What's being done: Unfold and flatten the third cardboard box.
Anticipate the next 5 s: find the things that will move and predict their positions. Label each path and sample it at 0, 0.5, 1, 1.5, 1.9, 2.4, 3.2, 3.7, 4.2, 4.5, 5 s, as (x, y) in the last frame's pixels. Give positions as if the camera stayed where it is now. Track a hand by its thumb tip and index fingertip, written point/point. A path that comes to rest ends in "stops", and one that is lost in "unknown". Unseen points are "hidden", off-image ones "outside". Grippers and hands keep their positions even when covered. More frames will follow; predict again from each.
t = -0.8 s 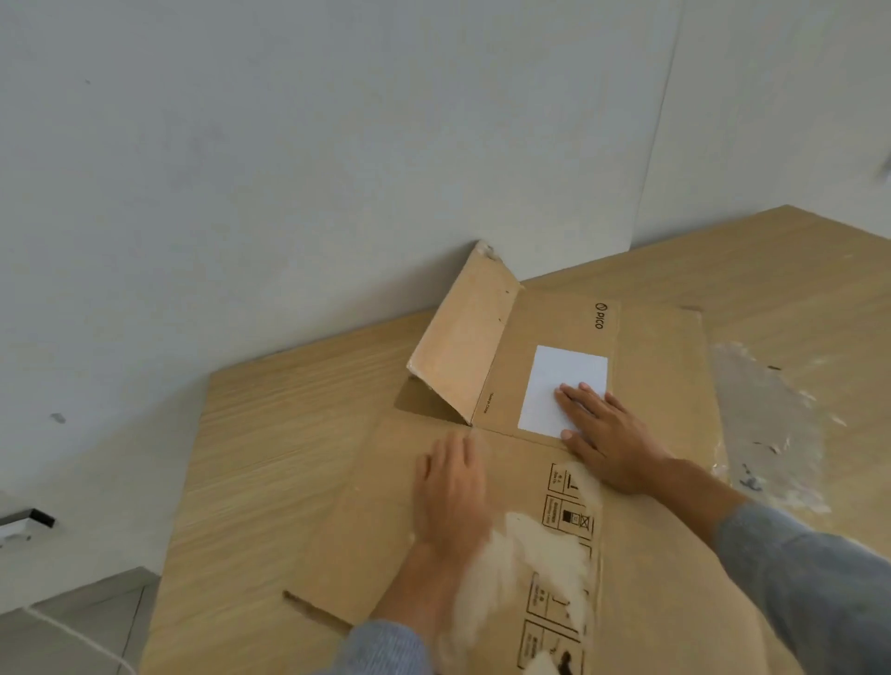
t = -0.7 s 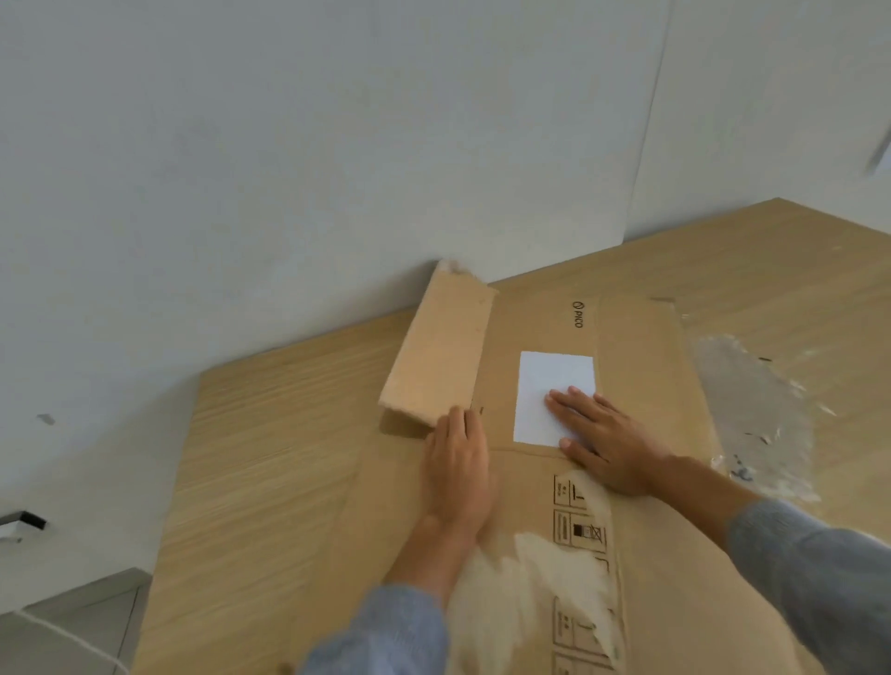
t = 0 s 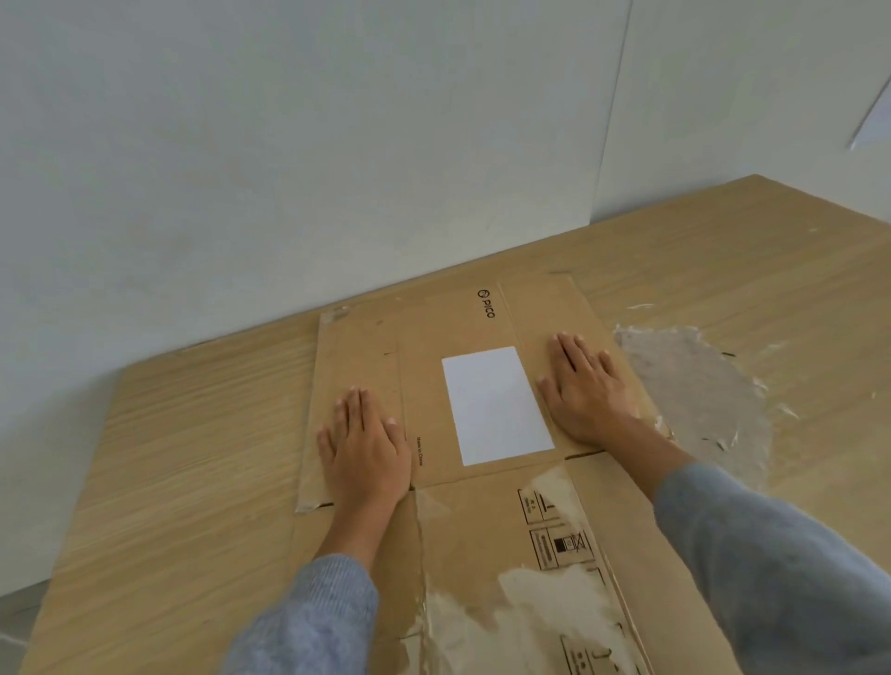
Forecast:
flattened brown cardboard box with white label: (490, 487) (492, 472) (501, 465) (515, 483) (558, 434) (884, 293) outside outside outside outside (856, 396)
left hand: (385, 416)/(358, 386) (382, 415)/(358, 391) (376, 449)/(303, 475) (344, 456)/(311, 464) (388, 398)/(351, 397) (716, 235)/(676, 226) outside outside outside outside/(868, 308) (802, 403)/(787, 393)
right hand: (543, 375)/(557, 336) (557, 386)/(568, 342) (601, 375)/(637, 356) (619, 359)/(640, 346) (679, 311)/(698, 301) outside outside outside outside outside outside

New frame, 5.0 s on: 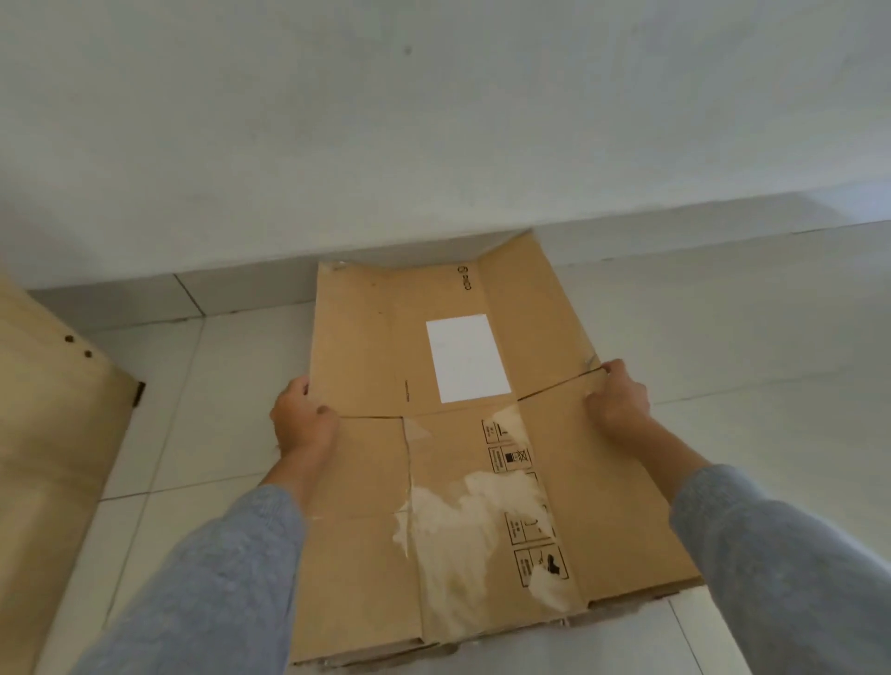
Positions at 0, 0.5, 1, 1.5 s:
left hand: (320, 412)/(315, 385) (360, 427)/(332, 442) (405, 475)/(374, 430) (466, 640)/(467, 499)
right hand: (598, 391)/(604, 370) (572, 433)/(620, 425) (568, 469)/(583, 422) (549, 635)/(502, 495)

